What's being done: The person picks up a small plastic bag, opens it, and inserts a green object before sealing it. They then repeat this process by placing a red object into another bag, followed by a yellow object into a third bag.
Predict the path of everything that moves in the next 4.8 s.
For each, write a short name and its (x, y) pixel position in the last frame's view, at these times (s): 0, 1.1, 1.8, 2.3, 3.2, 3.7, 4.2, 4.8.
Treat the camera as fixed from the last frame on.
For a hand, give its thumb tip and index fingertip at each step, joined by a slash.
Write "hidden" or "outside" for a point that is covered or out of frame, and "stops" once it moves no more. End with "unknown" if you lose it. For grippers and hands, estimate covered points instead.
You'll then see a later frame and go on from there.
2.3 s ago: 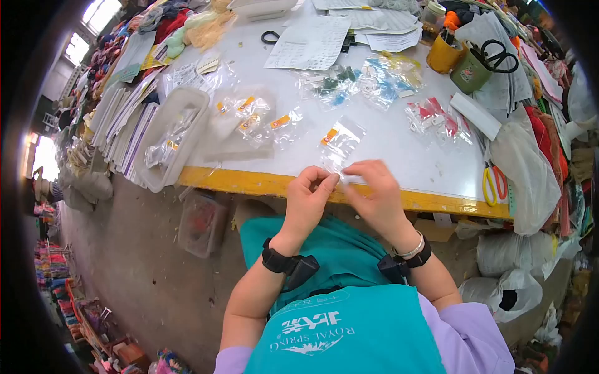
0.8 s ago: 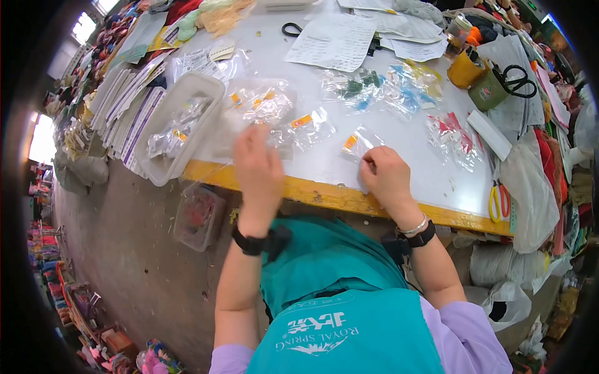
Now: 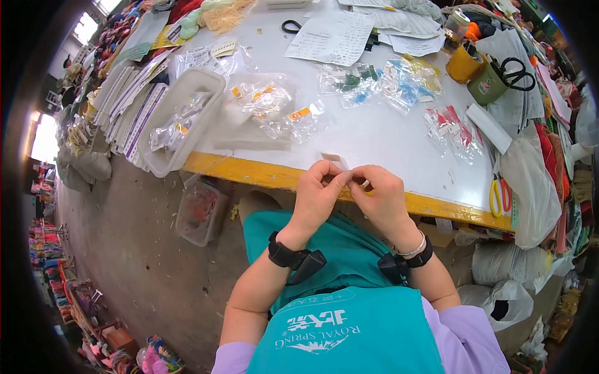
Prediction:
clear bag with orange label: (335, 165) (327, 147) (340, 164) (336, 158) (290, 88) stops
clear bag with orange label: (337, 166) (369, 150) (369, 151) (369, 151) (367, 156) (378, 160) (368, 159) (358, 165)
left hand: (347, 173)/(345, 178) (326, 160)/(326, 159) (348, 175)/(342, 178) (333, 171)/(339, 157) (351, 174)/(351, 160) (365, 175)/(367, 170) (357, 170)/(360, 171) (363, 175)/(357, 180)
right hand: (355, 182)/(355, 176) (371, 172)/(375, 166) (354, 181)/(354, 180) (359, 179)/(359, 175) (373, 167)/(375, 163) (376, 176)/(373, 166) (370, 178)/(371, 170) (370, 181)/(370, 180)

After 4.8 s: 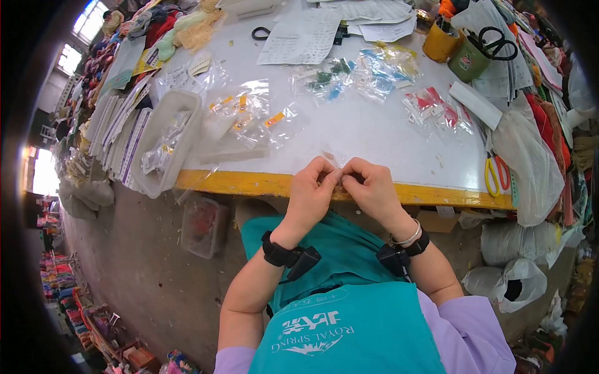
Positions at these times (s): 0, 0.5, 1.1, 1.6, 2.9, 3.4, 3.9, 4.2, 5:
clear bag with orange label: (334, 163) (332, 152) (269, 130) (284, 132) stops
small packet with red piece: (450, 114) (450, 114) (450, 114) (439, 136) (322, 148) (318, 133) (335, 140) (333, 139) (338, 119)
small packet with green piece: (316, 79) (316, 79) (316, 79) (316, 79) (312, 79) (338, 128) (339, 144) (336, 142) (340, 121)
small packet with blue piece: hidden hidden hidden hidden hidden (376, 80) (376, 80) (375, 81) (355, 114)
left hand: (339, 172)/(333, 178) (317, 172)/(324, 156) (263, 148)/(266, 124) (386, 155)/(391, 122) (307, 131)/(316, 129) (298, 117)/(313, 114) (327, 130)/(333, 127) (324, 128)/(332, 125) (332, 116)/(342, 115)
right hand: (346, 178)/(346, 176) (338, 174)/(341, 174) (470, 131)/(472, 127) (437, 128)/(435, 133) (322, 79)/(322, 73) (340, 113)/(344, 117) (384, 88)/(384, 79) (384, 80)/(387, 80) (368, 114)/(366, 118)

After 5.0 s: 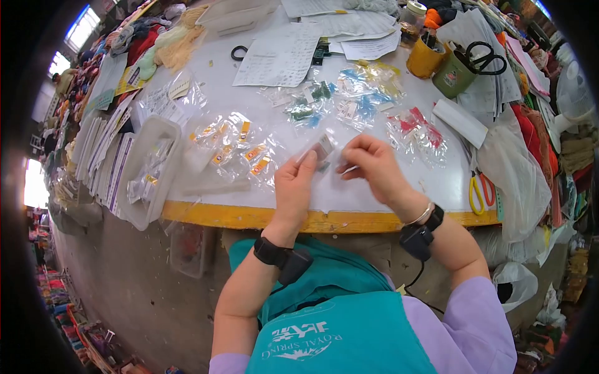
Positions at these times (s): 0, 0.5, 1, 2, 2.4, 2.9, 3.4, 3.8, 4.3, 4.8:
small packet with red piece: (317, 152) (317, 166) (317, 170) (315, 171) (312, 173) (297, 171) (302, 196) (306, 179) (307, 192) (300, 205)
small packet with green piece: (319, 155) (321, 165) (323, 166) (316, 174) (310, 180) (294, 180) (297, 205) (299, 189) (297, 202) (292, 209)
small packet with blue piece: (333, 154) (324, 169) (326, 172) (319, 176) (313, 180) (297, 178) (299, 201) (302, 184) (302, 197) (296, 207)
small packet with yellow piece: (385, 76) (385, 76) (387, 75) (357, 174) (317, 178) (301, 178) (304, 198) (303, 180) (306, 194) (300, 205)
left hand: (311, 154)/(321, 149) (309, 157)/(320, 152) (310, 163)/(317, 159) (306, 160)/(317, 157) (302, 163)/(312, 156) (280, 161)/(289, 154) (294, 184)/(304, 189) (302, 188)/(297, 167) (291, 195)/(298, 196) (279, 209)/(286, 199)
right hand: (347, 151)/(346, 155) (366, 117)/(362, 115) (388, 75)/(393, 69) (352, 149)/(343, 135) (325, 158)/(323, 147) (312, 182)/(308, 163) (316, 191)/(311, 182) (315, 174)/(314, 171) (310, 183)/(307, 178) (312, 204)/(304, 197)

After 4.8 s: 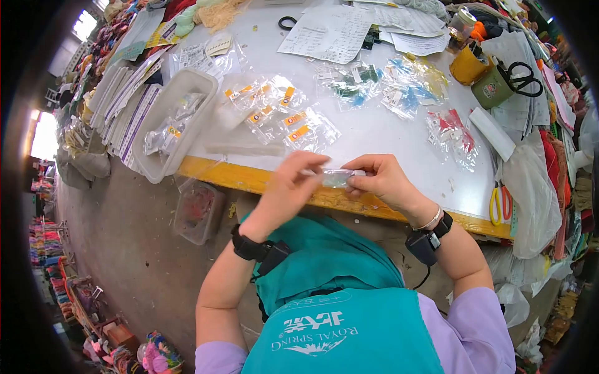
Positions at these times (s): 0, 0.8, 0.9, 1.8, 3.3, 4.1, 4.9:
clear bag with orange label: (308, 134) (305, 135) (313, 142) (350, 152) (366, 155) (362, 172) (351, 176)
small packet with red piece: (338, 179) (344, 168) (339, 162) (355, 155) (367, 158) (364, 178) (352, 182)
small packet with green piece: (338, 179) (344, 168) (339, 162) (355, 155) (367, 158) (364, 178) (352, 182)
small packet with blue piece: (338, 179) (344, 168) (339, 162) (355, 155) (367, 158) (364, 179) (352, 183)
small packet with yellow piece: (338, 179) (343, 168) (338, 162) (355, 155) (367, 161) (362, 181) (350, 185)
left hand: (319, 178)/(328, 169) (310, 146)/(314, 141) (322, 145)/(326, 141) (353, 151)/(348, 152) (360, 152)/(362, 140) (362, 163)/(358, 160) (353, 161)/(351, 157)
right hand: (351, 179)/(343, 171) (355, 171)/(348, 161) (353, 168)/(346, 158) (367, 161)/(363, 150) (388, 151)/(387, 145) (378, 164)/(375, 159) (371, 166)/(368, 156)

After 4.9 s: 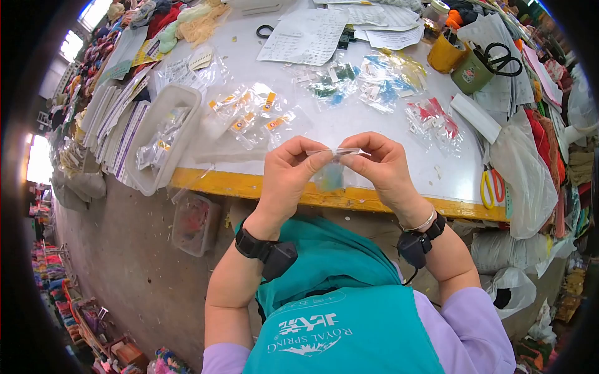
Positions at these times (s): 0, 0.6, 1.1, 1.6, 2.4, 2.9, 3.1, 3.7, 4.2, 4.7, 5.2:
clear bag with orange label: (330, 170) (333, 175) (330, 180) (324, 178) (316, 179) (319, 181) (315, 178) (208, 151) (167, 134) (163, 140) (163, 140)
small packet with red piece: (329, 175) (333, 179) (328, 184) (322, 182) (318, 178) (321, 181) (318, 178) (214, 149) hidden hidden hidden
small packet with green piece: (329, 175) (333, 179) (328, 184) (322, 182) (318, 178) (321, 181) (318, 178) (214, 149) hidden hidden hidden
small packet with blue piece: (329, 176) (333, 180) (328, 185) (322, 183) (318, 179) (321, 182) (317, 179) (214, 149) hidden hidden hidden
small packet with yellow piece: (328, 178) (332, 181) (327, 186) (321, 184) (317, 179) (320, 182) (316, 179) (215, 155) hidden hidden hidden
small packet with red piece: hidden hidden hidden (449, 129) (449, 129) (449, 129) (449, 129) (449, 129) (449, 129) (460, 135) (367, 150)
left hand: (328, 154)/(327, 151) (333, 161)/(331, 158) (327, 165)/(321, 167) (310, 167)/(309, 167) (306, 169)/(305, 171) (315, 170)/(312, 167) (308, 170)/(305, 167) (187, 131)/(190, 127) (170, 138)/(163, 127) (294, 163)/(299, 156) (370, 165)/(370, 141)
right hand: (347, 157)/(343, 149) (348, 159)/(347, 158) (346, 164)/(348, 164) (337, 157)/(333, 160) (327, 164)/(326, 162) (328, 166)/(327, 166) (332, 163)/(331, 163) (387, 151)/(384, 142) (459, 156)/(462, 149) (471, 137)/(470, 138) (369, 158)/(362, 158)

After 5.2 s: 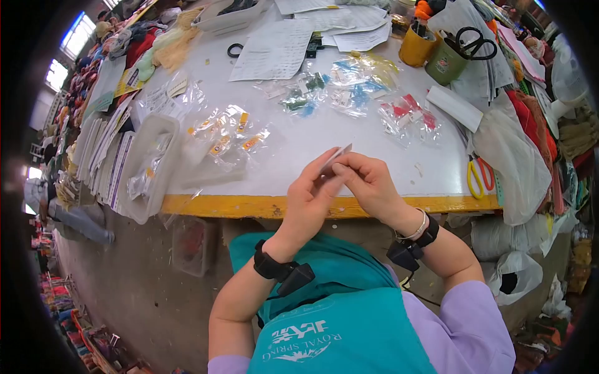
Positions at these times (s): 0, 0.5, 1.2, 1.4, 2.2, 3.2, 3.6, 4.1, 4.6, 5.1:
small packet with red piece: (335, 160) (306, 166) (296, 161) (295, 163) (299, 163) stops
small packet with green piece: (312, 87) (312, 87) (306, 90) (293, 144) (299, 164) (295, 166) (295, 169) (296, 171) (294, 174) (299, 167)
small packet with blue piece: hidden hidden hidden hidden (356, 94) (356, 94) (356, 94) (352, 88) (317, 159) (304, 171)
left hand: (337, 176)/(336, 152) (288, 160)/(297, 158) (279, 154)/(291, 151) (273, 153)/(287, 149) (287, 153)/(293, 150) (285, 156)/(294, 155) stops
right hand: (336, 169)/(331, 169) (325, 102)/(331, 101) (318, 91)/(318, 93) (313, 130)/(311, 132) (387, 58)/(389, 58) (346, 74)/(340, 63) (368, 61)/(368, 59) (365, 78)/(357, 75) (313, 138)/(319, 140) (333, 118)/(331, 115)

